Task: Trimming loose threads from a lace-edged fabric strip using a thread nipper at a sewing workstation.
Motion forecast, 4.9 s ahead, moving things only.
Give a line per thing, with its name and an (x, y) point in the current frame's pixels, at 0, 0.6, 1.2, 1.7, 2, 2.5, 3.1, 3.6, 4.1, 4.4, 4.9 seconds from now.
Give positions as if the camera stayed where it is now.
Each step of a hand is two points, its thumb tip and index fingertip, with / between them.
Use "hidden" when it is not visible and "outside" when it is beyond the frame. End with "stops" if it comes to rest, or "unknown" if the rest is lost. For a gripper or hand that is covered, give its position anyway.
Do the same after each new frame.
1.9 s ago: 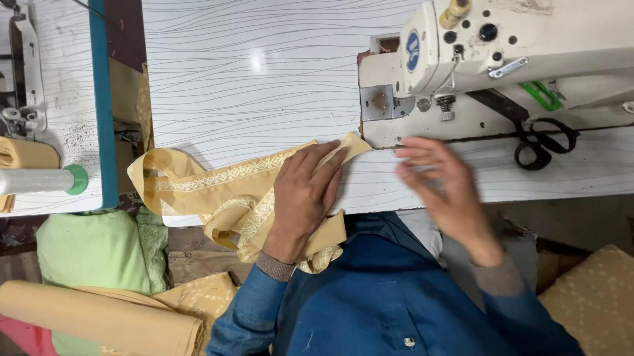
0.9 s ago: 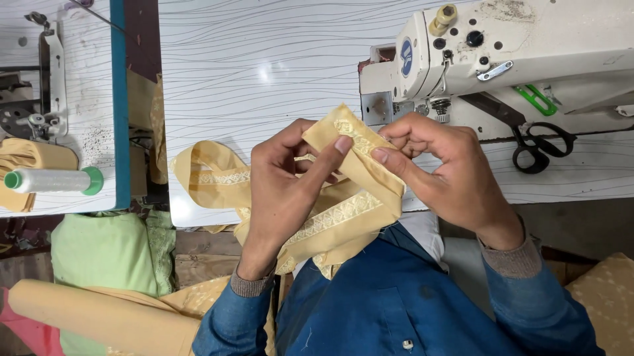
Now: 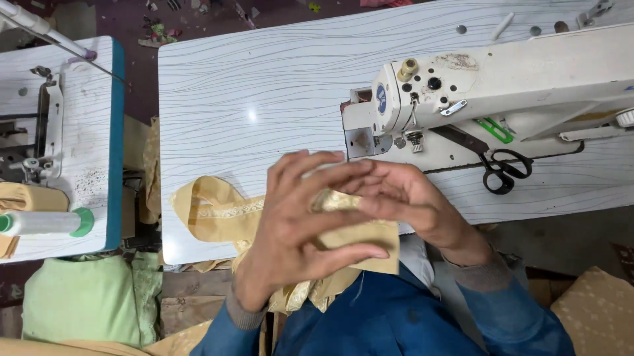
beige lace-edged fabric strip: (342, 232) (279, 148) (304, 170) (303, 196) (320, 186) (309, 183) (298, 189) (299, 191) (307, 197) stops
green thread nipper: (494, 130) (494, 130) (494, 130) (494, 130) (494, 130) (494, 130) (494, 130) (494, 130) (494, 130) (494, 130) (481, 129)
left hand: (371, 247)/(365, 210) (140, 151)/(133, 142) (381, 180)/(383, 222) (353, 166)/(365, 181) (366, 182)/(385, 195) (357, 176)/(371, 196) (357, 204)/(366, 215) (376, 216)/(369, 233) (378, 215)/(382, 229) (371, 215)/(382, 218) (371, 208)/(383, 208)
right hand: (371, 199)/(333, 184) (517, 138)/(536, 125) (391, 202)/(390, 175) (441, 195)/(430, 196) (391, 195)/(390, 189) (389, 195)/(388, 189) (471, 169)/(468, 175) (385, 197)/(384, 194) (426, 188)/(421, 188) (456, 155)/(450, 158) (491, 129)/(488, 128)

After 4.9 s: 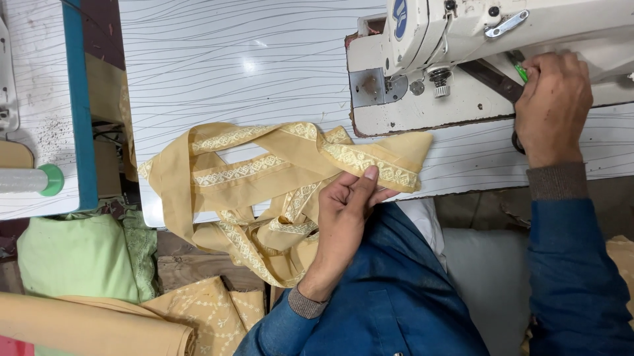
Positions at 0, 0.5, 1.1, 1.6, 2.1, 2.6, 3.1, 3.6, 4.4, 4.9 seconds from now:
beige lace-edged fabric strip: (287, 158) (299, 163) (308, 163) (304, 165) (297, 169) (283, 185) (288, 178) (293, 180) (295, 187) (301, 193)
green thread nipper: (520, 69) (542, 76) (436, 182) (451, 181) (515, 150) (539, 138) (560, 126) (526, 130) (439, 192) (440, 194)
left hand: (373, 170)/(388, 170) (376, 172)/(387, 180) (390, 171)/(399, 164) (380, 171)/(390, 164) (376, 179)/(378, 208) (413, 201)/(393, 215) (409, 186)/(400, 192) (370, 161)/(376, 184) (372, 181)/(379, 218) (387, 193)/(391, 229)
right hand: (535, 69)/(531, 68) (552, 75)/(549, 76) (424, 184)/(436, 174) (440, 179)/(444, 173) (495, 134)/(483, 144) (523, 119)/(508, 139) (543, 105)/(528, 122) (545, 136)/(512, 130) (415, 189)/(432, 180) (416, 188)/(434, 183)

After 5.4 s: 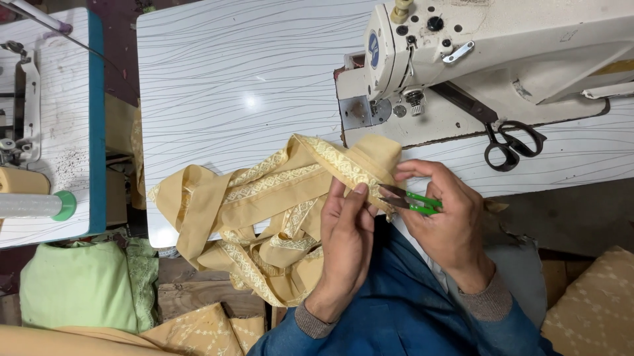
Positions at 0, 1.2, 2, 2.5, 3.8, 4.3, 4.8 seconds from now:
green thread nipper: (413, 201) (407, 188) (409, 187) (405, 190) (390, 172) (398, 152) (393, 179)
left hand: (363, 184)/(361, 165) (334, 177)/(377, 167) (334, 176)/(373, 164) (340, 180)/(343, 228) (351, 180)/(338, 207) (356, 196)/(344, 198) (341, 185)/(334, 189)
right hand: (382, 194)/(401, 166) (382, 190)/(403, 178) (388, 188)/(401, 177) (367, 217)/(388, 167) (370, 175)/(369, 161) (369, 153)/(372, 170) (369, 179)/(382, 169)

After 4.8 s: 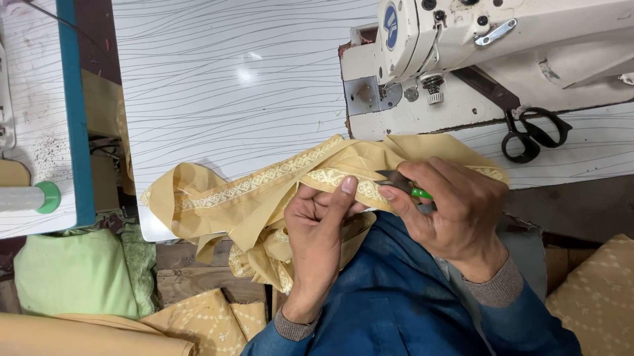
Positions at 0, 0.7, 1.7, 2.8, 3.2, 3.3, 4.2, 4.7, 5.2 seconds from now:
beige lace-edged fabric strip: (282, 196) (284, 203) (296, 152) (299, 186) (300, 186) (298, 186) (302, 160) (304, 148) (283, 164)
green thread nipper: (409, 187) (432, 177) (448, 163) (439, 211) (433, 200) (436, 199) (629, 139) (562, 154) (424, 161)
left hand: (348, 187)/(341, 191) (360, 200)/(351, 204) (341, 156)/(347, 209) (385, 200)/(398, 214) (400, 210)/(413, 207) (399, 209)/(412, 212) (284, 164)/(273, 139) (277, 153)/(278, 131) (238, 123)/(238, 117)
right hand: (382, 186)/(397, 174) (391, 189)/(394, 159) (418, 165)/(417, 166) (419, 213)/(437, 194) (415, 201)/(431, 185) (417, 196)/(432, 183) (609, 117)/(588, 125) (550, 117)/(535, 121) (402, 172)/(419, 151)

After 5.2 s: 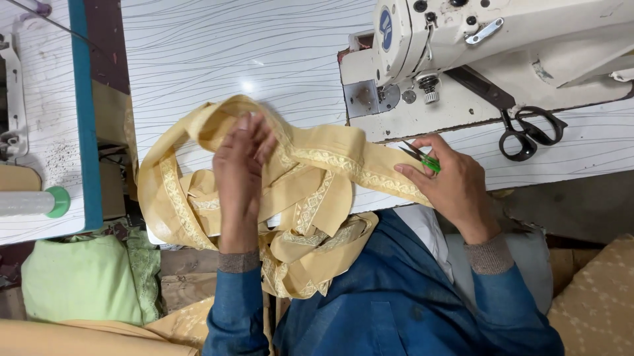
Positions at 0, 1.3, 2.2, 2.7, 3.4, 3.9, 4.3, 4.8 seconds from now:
beige lace-edged fabric strip: (287, 163) (289, 150) (277, 159) (278, 161) (278, 163) stops
green thread nipper: (424, 159) (449, 166) (416, 161) (522, 121) (435, 145) (451, 154) (459, 160) (447, 163)
left hand: (245, 123)/(244, 119) (341, 146)/(350, 162) (355, 159)/(367, 179) (345, 158)/(360, 179) (343, 155)/(355, 175) (331, 158)/(350, 171) (330, 158)/(345, 177) (360, 166)/(354, 203)
right hand: (403, 171)/(419, 150) (433, 173)/(440, 160) (399, 138)/(395, 140) (489, 107)/(503, 111) (408, 150)/(413, 141) (424, 171)/(427, 165) (426, 172)/(431, 149) (428, 165)/(420, 169)

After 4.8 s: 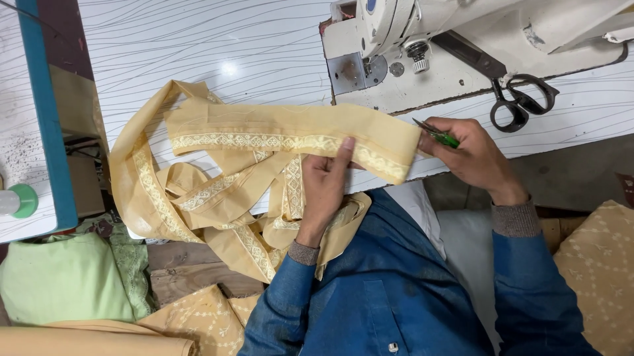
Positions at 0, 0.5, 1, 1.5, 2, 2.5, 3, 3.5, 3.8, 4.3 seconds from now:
green thread nipper: (439, 135) (494, 104) (436, 114) (437, 124) (472, 123) (509, 112) (461, 125) (455, 133) (460, 128) (438, 149)
left hand: (348, 143)/(343, 182) (318, 133)/(335, 176) (315, 141)/(336, 156) (316, 139)/(335, 160) (388, 145)/(362, 171) (433, 142)/(433, 110) (399, 158)/(422, 121) (403, 157)/(420, 120) (418, 139)/(422, 132) (417, 128)/(419, 127)
right hand: (419, 138)/(411, 144) (452, 109)/(472, 101) (408, 130)/(436, 108) (418, 129)/(425, 114) (447, 118)/(449, 120) (478, 111)/(478, 117) (442, 127)/(439, 124) (436, 132)/(433, 130) (433, 129)/(434, 121) (425, 152)/(440, 159)

